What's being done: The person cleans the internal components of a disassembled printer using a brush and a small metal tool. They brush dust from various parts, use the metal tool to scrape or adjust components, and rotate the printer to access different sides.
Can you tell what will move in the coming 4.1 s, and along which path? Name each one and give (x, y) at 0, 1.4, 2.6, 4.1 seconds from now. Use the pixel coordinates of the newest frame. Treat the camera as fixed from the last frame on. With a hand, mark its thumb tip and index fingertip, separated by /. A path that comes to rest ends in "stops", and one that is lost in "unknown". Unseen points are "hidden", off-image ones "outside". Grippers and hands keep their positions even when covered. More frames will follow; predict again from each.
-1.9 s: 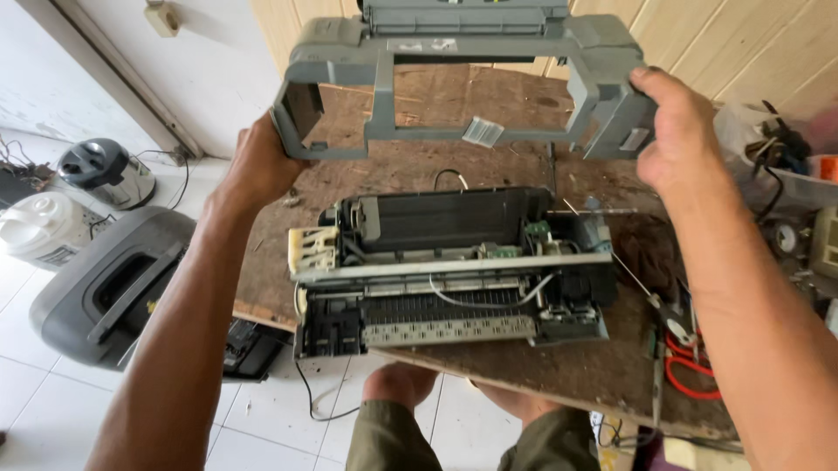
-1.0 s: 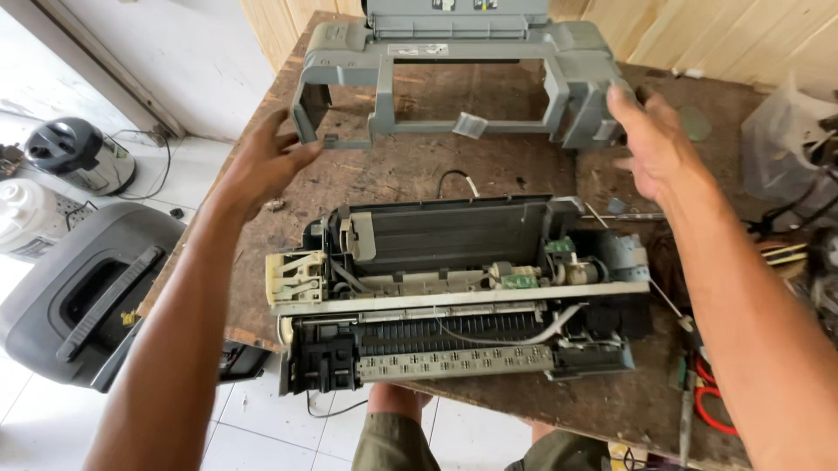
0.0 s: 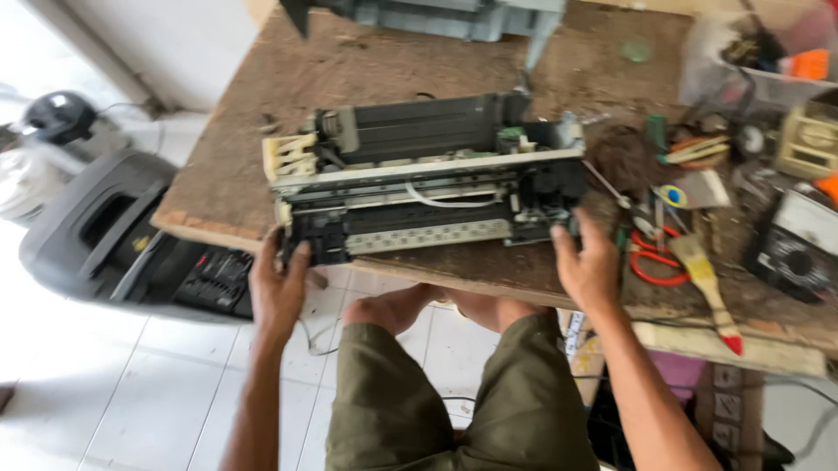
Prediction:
red-tipped wooden paintbrush: (707, 288) (657, 266) (637, 219) (409, 251)
left hand: (305, 244)/(280, 225) (293, 214)/(291, 216) (292, 216)/(291, 221) (297, 211)/(288, 207)
right hand: (559, 227)/(573, 211) (652, 254)/(639, 251) (608, 204)/(618, 205) (403, 253)/(397, 244)

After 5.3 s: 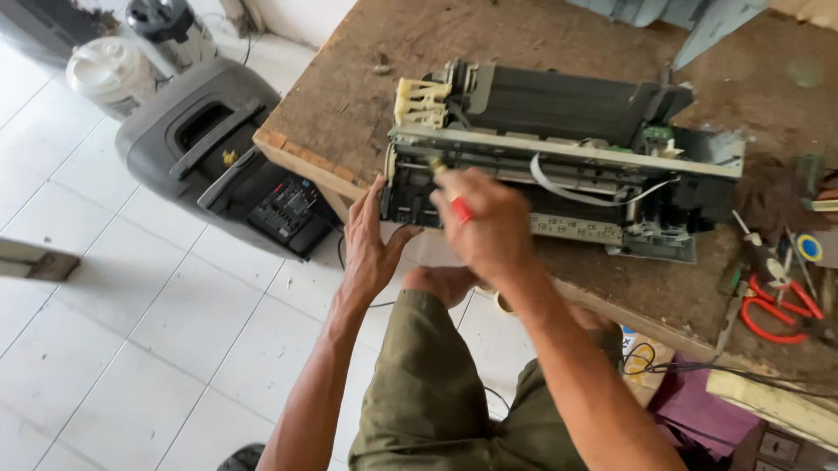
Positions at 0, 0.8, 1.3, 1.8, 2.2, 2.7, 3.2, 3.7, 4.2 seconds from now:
open printer mechanism: (560, 162) (555, 161) (551, 163) (548, 164) (545, 161) (540, 163) (539, 166) (538, 161) (532, 161)
red-tipped wooden paintbrush: (448, 187) (610, 231) (502, 219) (531, 218) (644, 274) (537, 255) (606, 256) (711, 238) (670, 227)
right hand: (433, 196)/(436, 184) (596, 226)/(599, 212) (490, 223)/(496, 206) (526, 220)/(527, 205) (634, 269)/(654, 254) (533, 270)/(546, 242) (592, 263)/(607, 242) (713, 223)/(724, 209) (671, 217)/(675, 206)

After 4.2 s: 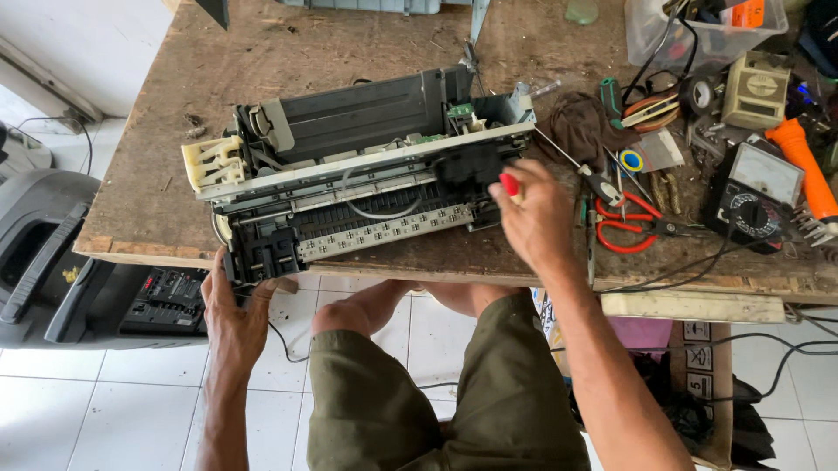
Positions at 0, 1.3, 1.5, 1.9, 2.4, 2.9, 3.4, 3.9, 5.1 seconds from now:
open printer mechanism: (364, 173) (361, 174) (361, 172) (362, 171) (365, 170) (362, 174) (355, 175) (343, 173) (346, 176)
red-tipped wooden paintbrush: (512, 187) (439, 223) (464, 209) (490, 202) (578, 190) (616, 184) (596, 165) (541, 189) (541, 189)
right hand: (498, 182)/(500, 170) (430, 210)/(424, 219) (453, 212)/(449, 199) (471, 204)/(475, 197) (571, 191)/(582, 176) (607, 190)/(618, 177) (573, 175)/(579, 160) (563, 147)/(579, 134) (637, 110)/(637, 113)

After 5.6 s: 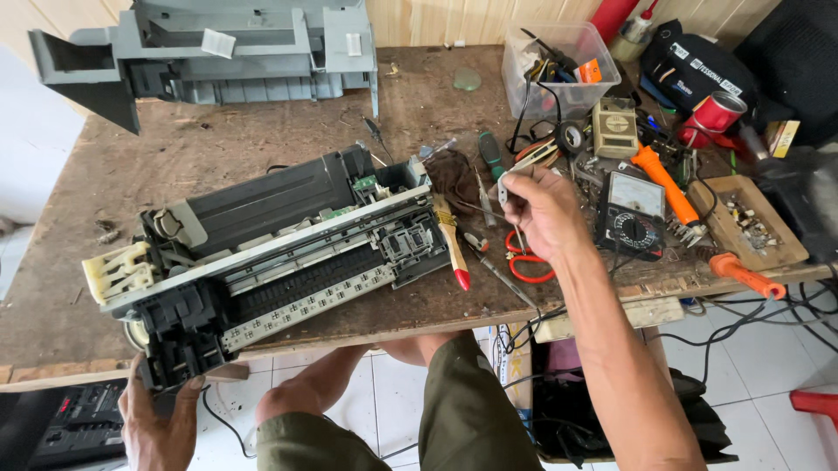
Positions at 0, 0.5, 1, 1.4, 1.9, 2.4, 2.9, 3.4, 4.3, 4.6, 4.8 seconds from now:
small flat metal blade: (503, 191) (481, 202) (453, 236) (411, 270) (390, 295) (362, 354) (372, 349) (371, 352) (360, 353) (450, 270) (460, 266)
left hand: (196, 379)/(140, 352) (197, 380)/(141, 351) (199, 379)/(148, 349) (200, 385)/(126, 362) (236, 382)/(209, 359) (361, 361)/(365, 360) (364, 359)/(369, 361) (360, 358)/(369, 366) (350, 364)/(361, 357) (212, 357)/(181, 336) (205, 332)/(125, 323)
right hand: (502, 183)/(506, 182) (472, 216)/(473, 206) (451, 237)/(453, 231) (412, 277)/(411, 257) (392, 302)/(394, 291) (369, 352)/(370, 346) (381, 355)/(371, 335) (373, 361)/(364, 336) (364, 359)/(365, 360) (462, 277)/(463, 275) (471, 272)/(474, 269)

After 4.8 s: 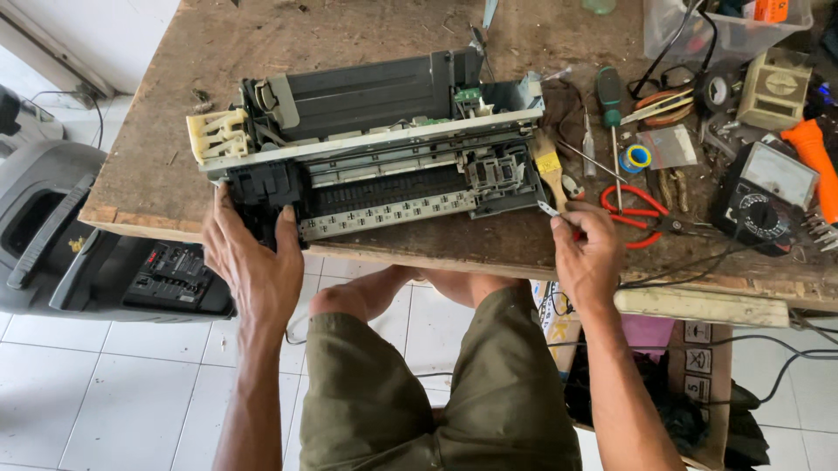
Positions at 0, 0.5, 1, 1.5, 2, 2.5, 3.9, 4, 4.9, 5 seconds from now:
small flat metal blade: (547, 209) (544, 205) (550, 203) (528, 197) (488, 166) (494, 161) (368, 233) (357, 241) stops
left hand: (289, 213)/(221, 186) (334, 201)/(250, 183) (378, 203)/(303, 174) (378, 218)/(308, 182) (372, 227)/(307, 184) (367, 226)/(308, 184) (357, 253)/(350, 233) (353, 246)/(358, 239) (342, 240)/(357, 244) (344, 241)/(358, 247)
right hand: (558, 218)/(562, 216) (552, 212)/(557, 216) (555, 214)/(560, 216) (534, 210)/(537, 208) (500, 178)/(496, 179) (504, 177)/(501, 178) (383, 241)/(379, 246) (370, 251)/(367, 254) (358, 238)/(358, 239) (358, 241)/(360, 240)

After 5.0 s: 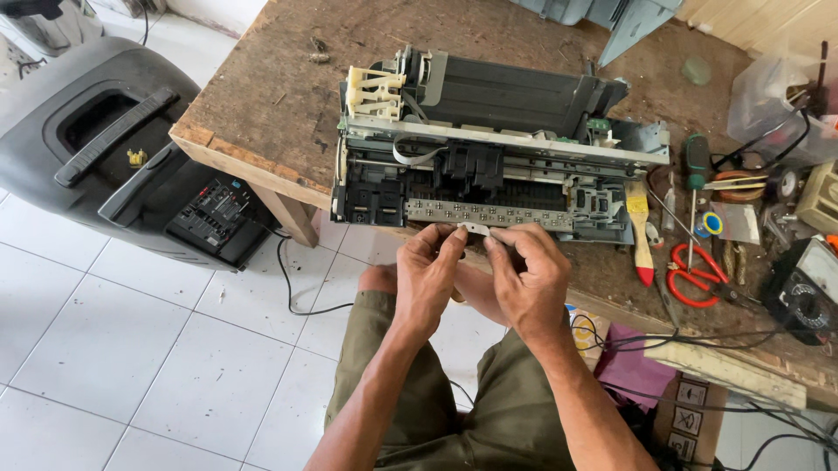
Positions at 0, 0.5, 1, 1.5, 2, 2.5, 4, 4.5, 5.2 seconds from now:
open printer mechanism: (498, 150) (498, 150) (498, 150) (499, 149) (490, 149) (482, 144) (480, 144) (502, 152) (489, 145)
small flat metal blade: (474, 229) (491, 236) (609, 256) (641, 279) (670, 291) (674, 291) hidden hidden hidden
left hand: (461, 229)/(468, 238) (476, 241)/(480, 245) (348, 234)/(333, 211) (399, 231)/(331, 193) (419, 218)/(327, 196) (389, 202)/(312, 148) (464, 177)/(422, 121) (560, 209)/(519, 158) (379, 132)/(354, 89)
right hand: (488, 233)/(490, 233) (507, 243)/(505, 243) (621, 266)/(626, 260) (657, 289)/(663, 282) (680, 302)/(686, 300) (685, 303)/(691, 301) (642, 217)/(673, 203) (627, 206)/(657, 192) (645, 199)/(647, 194)

